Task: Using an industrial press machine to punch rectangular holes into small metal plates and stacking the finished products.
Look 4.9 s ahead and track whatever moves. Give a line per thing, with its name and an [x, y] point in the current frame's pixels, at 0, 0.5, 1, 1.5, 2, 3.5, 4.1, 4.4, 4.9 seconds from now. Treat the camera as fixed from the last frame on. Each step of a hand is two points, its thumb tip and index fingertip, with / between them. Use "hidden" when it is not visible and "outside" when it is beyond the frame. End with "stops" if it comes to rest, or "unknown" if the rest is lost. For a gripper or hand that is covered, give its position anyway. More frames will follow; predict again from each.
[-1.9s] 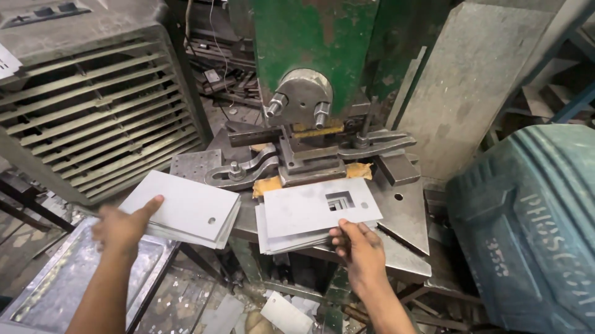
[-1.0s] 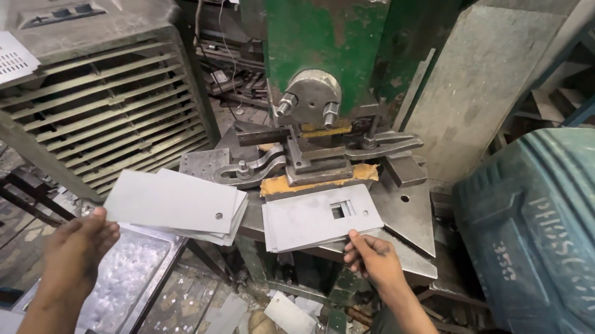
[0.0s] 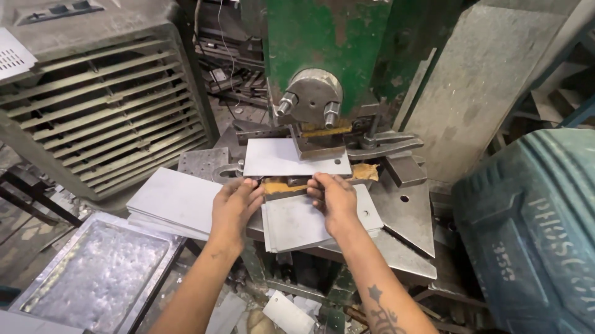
grey rectangular metal plate: [296, 158] [289, 154] [293, 155] [298, 152] [301, 151] [301, 152] [300, 154] [317, 179] [326, 216]
left hand: [247, 182]/[249, 180] [247, 180]/[248, 172] [254, 178]/[238, 170] [251, 179]/[240, 168] [250, 178]/[246, 170] [254, 177]/[239, 170] [252, 179]/[248, 167] [234, 172]/[232, 162] [173, 190]/[124, 180]
right hand: [318, 175]/[317, 179] [313, 168]/[314, 178] [317, 169]/[317, 179] [317, 169]/[317, 178] [320, 167]/[325, 179] [323, 166]/[330, 179] [327, 164]/[324, 169] [346, 194]/[343, 198] [352, 231]/[351, 246]

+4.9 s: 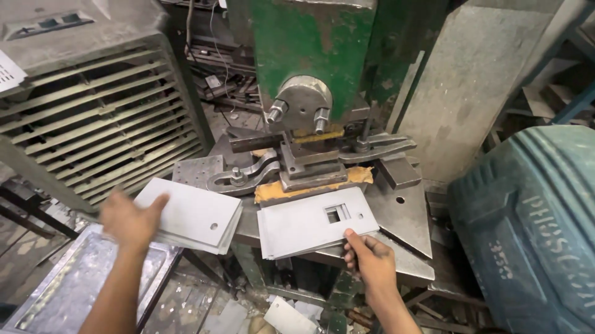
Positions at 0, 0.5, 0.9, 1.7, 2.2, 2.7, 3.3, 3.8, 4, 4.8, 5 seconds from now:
grey rectangular metal plate: [183, 212] [176, 213] [174, 220] [164, 205] [167, 223] [184, 199] [283, 159] [284, 161] [289, 160] [296, 160] [296, 158]
grey rectangular metal plate: hidden hidden hidden hidden hidden [175, 233] [168, 223] stops
left hand: [167, 198]/[117, 191] [117, 234]/[115, 232] [103, 233]/[115, 246] [102, 238]/[112, 246] [106, 253]/[118, 260] [114, 224]/[126, 226] [240, 182]/[241, 181] [254, 186]/[237, 175] [250, 182]/[237, 176] [248, 183]/[237, 186] [248, 182]/[237, 186]
right hand: [349, 233]/[348, 248] [338, 244]/[332, 257] [332, 252]/[326, 265] [322, 260]/[316, 274] [317, 263]/[312, 277] [313, 255]/[306, 267] [317, 171]/[316, 175] [318, 170]/[320, 180] [320, 169]/[321, 180] stops

